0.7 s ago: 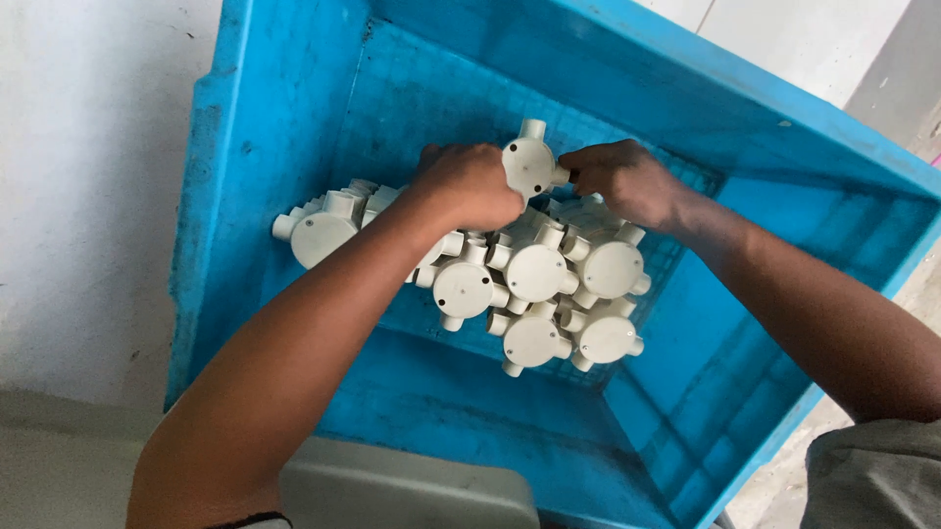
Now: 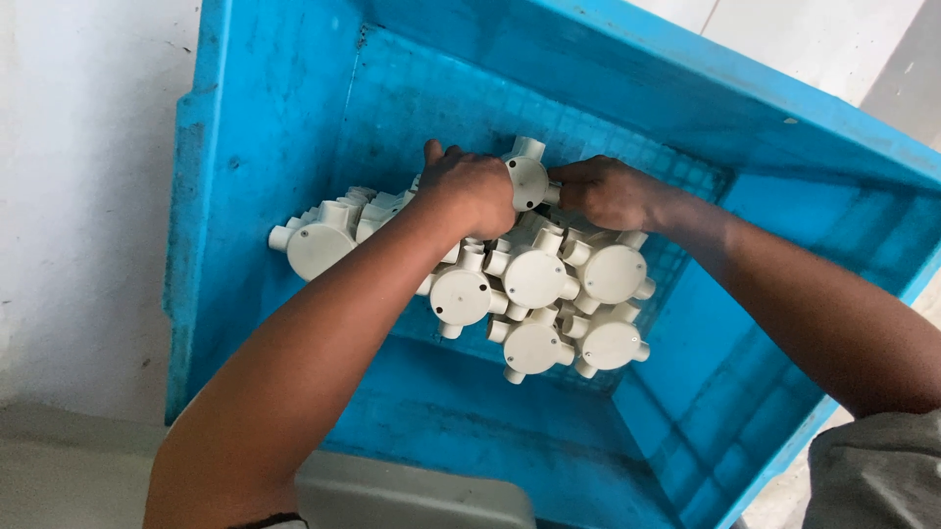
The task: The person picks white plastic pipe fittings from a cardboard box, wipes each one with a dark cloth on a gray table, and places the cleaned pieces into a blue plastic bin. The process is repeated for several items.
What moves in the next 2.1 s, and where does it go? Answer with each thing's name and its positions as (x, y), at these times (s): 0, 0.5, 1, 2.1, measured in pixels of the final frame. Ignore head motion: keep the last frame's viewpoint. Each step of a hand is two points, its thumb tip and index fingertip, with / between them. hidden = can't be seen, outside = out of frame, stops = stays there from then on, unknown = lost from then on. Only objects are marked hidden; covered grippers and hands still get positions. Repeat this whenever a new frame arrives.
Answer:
left hand: (496, 210)/(484, 208) (506, 221)/(520, 174) (541, 280)/(543, 176) outside
right hand: (557, 187)/(546, 189) (581, 227)/(551, 192) (583, 228)/(559, 188) outside

